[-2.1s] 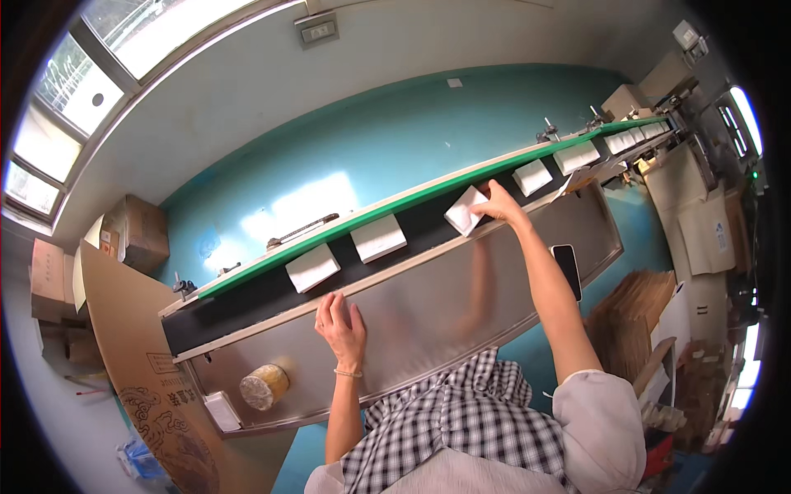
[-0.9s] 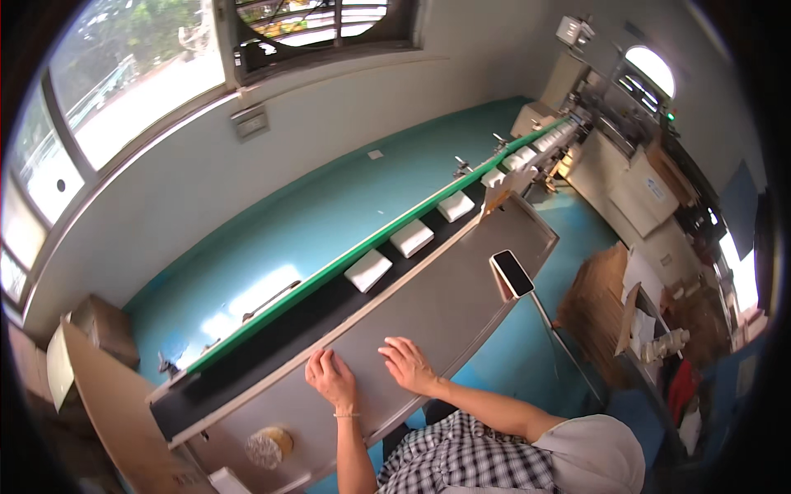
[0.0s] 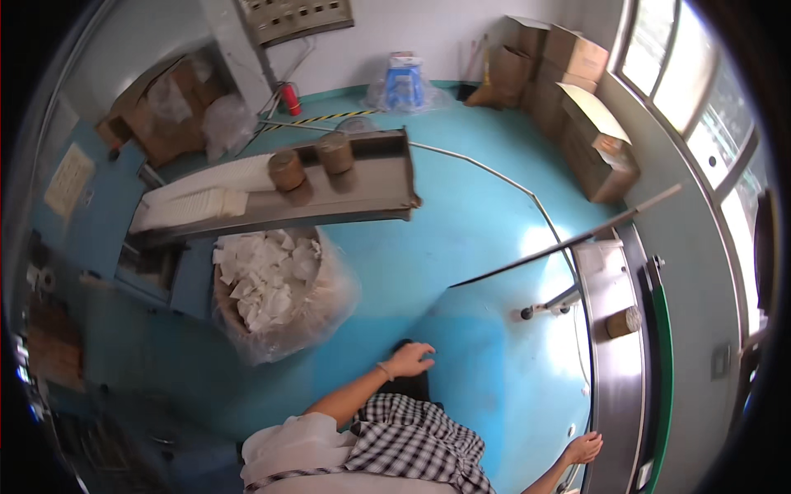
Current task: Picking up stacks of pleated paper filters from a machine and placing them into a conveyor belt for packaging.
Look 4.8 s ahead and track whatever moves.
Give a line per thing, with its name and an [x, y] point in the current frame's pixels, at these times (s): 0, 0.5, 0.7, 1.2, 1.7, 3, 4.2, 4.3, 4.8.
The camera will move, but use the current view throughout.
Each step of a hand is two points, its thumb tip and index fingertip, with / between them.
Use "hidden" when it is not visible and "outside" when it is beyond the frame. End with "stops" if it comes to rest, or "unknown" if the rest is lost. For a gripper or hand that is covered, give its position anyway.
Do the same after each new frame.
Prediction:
long row of folded white paper: [216, 177] [216, 177] [216, 177] [216, 177] [216, 177] [216, 177] [250, 173] [264, 165] [271, 159]
brown cylindrical weight: [285, 170] [285, 170] [286, 171] [298, 165] [298, 165] [356, 159] [365, 150] stops
grey cylindrical weight: [335, 152] [335, 152] [335, 152] [335, 152] [325, 174] [234, 215] stops
left hand: [431, 363]/[431, 351] [294, 222]/[289, 217] [310, 194]/[304, 190] [260, 218]/[259, 208] [236, 223]/[237, 214] [291, 191]/[291, 177] [215, 195]/[202, 203] [229, 187]/[215, 197] [247, 185]/[235, 182]
right hand: [593, 432]/[602, 436] [430, 280]/[429, 267] [309, 227]/[303, 216] [329, 167]/[329, 158] [329, 185]/[334, 159] [355, 177]/[355, 154] [304, 180]/[321, 178] [320, 170]/[339, 171] [332, 188]/[354, 165]

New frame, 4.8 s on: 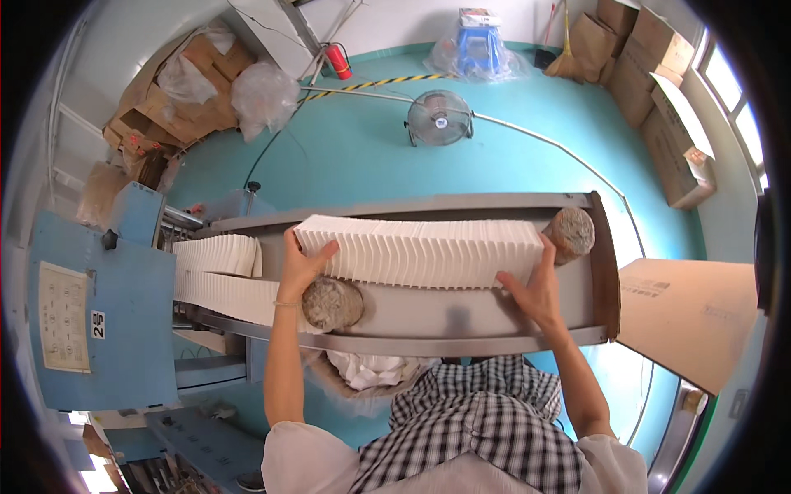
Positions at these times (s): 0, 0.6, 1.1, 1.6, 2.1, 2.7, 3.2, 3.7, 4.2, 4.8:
long row of folded white paper: [420, 252] [431, 287] [466, 252] [593, 322] hidden [657, 475] [659, 473] [666, 458] [679, 460] [681, 455]
left hand: [336, 244]/[306, 228] [361, 294]/[342, 228] [410, 259]/[392, 207] [446, 280]/[439, 221] unknown
right hand: [502, 275]/[533, 239] [487, 318]/[523, 267] [521, 278]/[552, 237] [605, 341]/[654, 312] unknown

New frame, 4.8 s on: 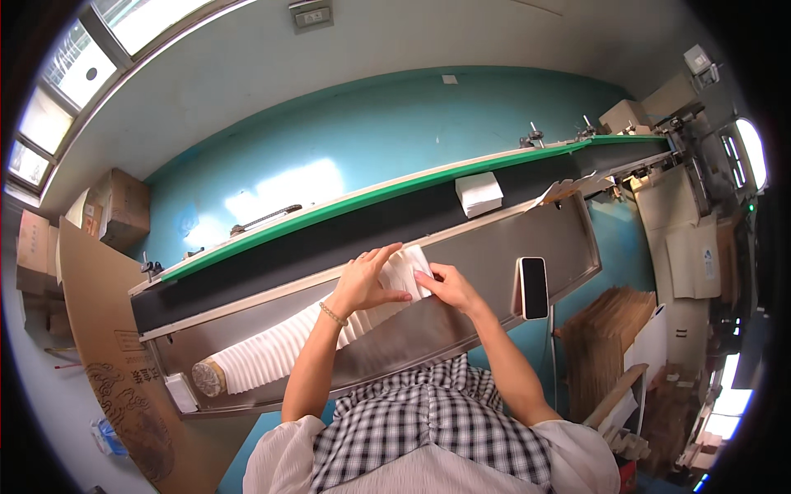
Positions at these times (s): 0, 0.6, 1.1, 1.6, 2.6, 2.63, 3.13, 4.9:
long row of folded white paper: [303, 336] [298, 338] [295, 340] [293, 341] [289, 344] [289, 344] [288, 344] [282, 342]
small white paper stack: [417, 269] [529, 163] stops
small white paper stack: hidden hidden hidden [370, 272] [543, 154] stops
small white paper stack: hidden hidden hidden hidden [374, 277] [374, 277] [525, 169] [525, 169]
left hand: [408, 298]/[395, 254] [405, 298]/[390, 253] [400, 302]/[386, 262] [394, 306]/[377, 264] [384, 313]/[367, 266] [385, 312]/[368, 266] [383, 310]/[365, 264] [369, 311]/[349, 270]
right hand: [416, 271]/[416, 280] [407, 259]/[408, 253] [421, 235]/[417, 237] [402, 276]/[402, 276] [398, 276]/[396, 277] [396, 279]/[395, 279] [388, 266]/[389, 261] [386, 246]/[385, 247]

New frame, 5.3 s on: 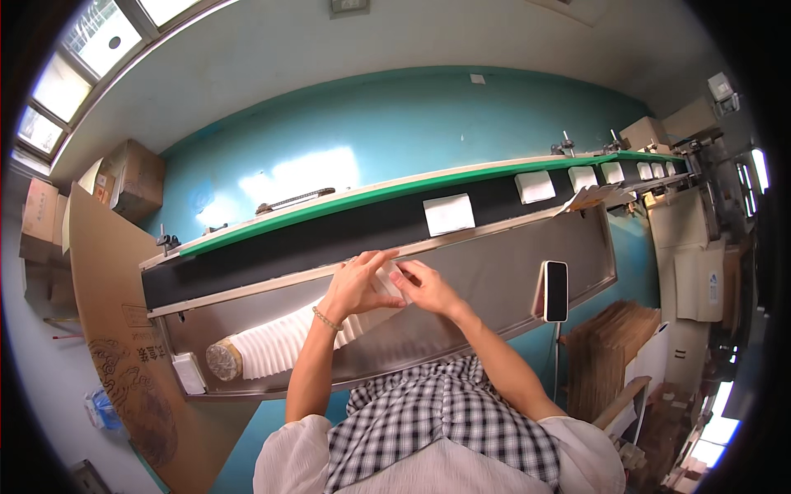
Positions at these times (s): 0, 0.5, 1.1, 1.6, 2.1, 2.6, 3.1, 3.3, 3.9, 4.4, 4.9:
long row of folded white paper: [307, 331] [308, 333] [308, 329] [302, 331] [295, 334] [293, 334] [289, 338] [289, 335] [284, 336] stops
small white paper stack: hidden [415, 258] [544, 192] [544, 192] [544, 192] [544, 192] [544, 192] [544, 192] [544, 192] hidden hidden
small white paper stack: hidden hidden hidden [421, 223] [503, 195] [503, 195] [503, 195] [503, 195] [503, 195] [503, 195] hidden
small white paper stack: hidden hidden hidden hidden [385, 285] [485, 198] stops
small white paper stack: hidden hidden hidden hidden hidden [372, 287] [423, 212] stops
small white paper stack: hidden hidden hidden hidden hidden hidden hidden [329, 307] [459, 238] stops
small white paper stack: hidden hidden hidden hidden hidden hidden hidden hidden [313, 324] [464, 228] [464, 228]
small white paper stack: hidden hidden hidden hidden hidden hidden hidden hidden hidden [336, 305] [571, 192]
left hand: [405, 303]/[394, 250] [403, 305]/[390, 251] [397, 303]/[379, 262] [390, 307]/[373, 267] [384, 310]/[366, 271] [380, 316]/[362, 268] [375, 314]/[356, 271] [368, 318]/[347, 272] [361, 321]/[341, 272] [360, 318]/[339, 273] [355, 322]/[334, 272]
right hand: [398, 272]/[400, 260] [397, 272]/[406, 261] [399, 260]/[401, 257] [417, 240]/[414, 242] [396, 284]/[395, 280] [374, 285]/[378, 281] [366, 281]/[373, 270] [367, 286]/[371, 283] [360, 288]/[362, 285] [369, 289]/[370, 287] [352, 290]/[357, 282]

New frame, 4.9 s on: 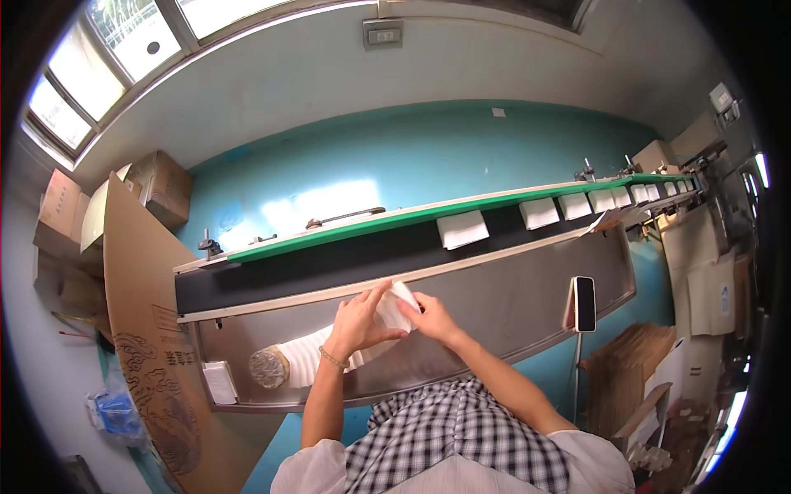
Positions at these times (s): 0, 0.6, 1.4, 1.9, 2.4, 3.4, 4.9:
small white paper stack: [404, 298] [437, 241] [557, 212] [557, 212] [557, 212] hidden hidden
small white paper stack: hidden hidden hidden [384, 313] [422, 242] stops
left hand: [405, 335]/[384, 287] [402, 333]/[379, 294] [393, 336]/[372, 298] [387, 340]/[370, 294] [385, 336]/[363, 300] [373, 342]/[354, 300] [365, 351]/[347, 307]
right hand: [398, 306]/[401, 300] [435, 259]/[426, 266] [398, 284]/[398, 286] [384, 312]/[380, 311] [395, 277]/[394, 284] [363, 312]/[370, 300] [370, 317]/[366, 329]

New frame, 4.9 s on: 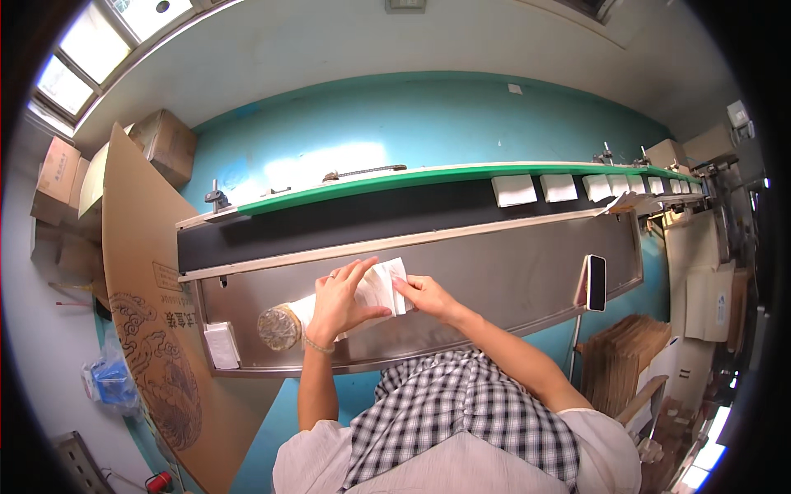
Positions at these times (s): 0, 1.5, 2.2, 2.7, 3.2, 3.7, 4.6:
long row of folded white paper: [341, 303] [378, 299] [423, 269] [425, 273] [422, 271] [426, 272] [430, 269]
small white paper stack: hidden hidden [458, 259] [489, 194] stops
small white paper stack: hidden hidden hidden [455, 268] [475, 194] stops
small white paper stack: hidden hidden hidden hidden hidden [456, 264] [481, 201]
left hand: [388, 313]/[372, 265] [411, 301]/[361, 272] [454, 278]/[402, 252] [455, 279]/[411, 249] [447, 279]/[405, 252] [462, 284]/[418, 251] [457, 280]/[419, 248]
right hand: [395, 277]/[388, 290] [422, 291]/[424, 283] [456, 256]/[454, 261] [453, 251]/[451, 251] [465, 223]/[459, 229] [443, 257]/[441, 260] [479, 224]/[473, 227]

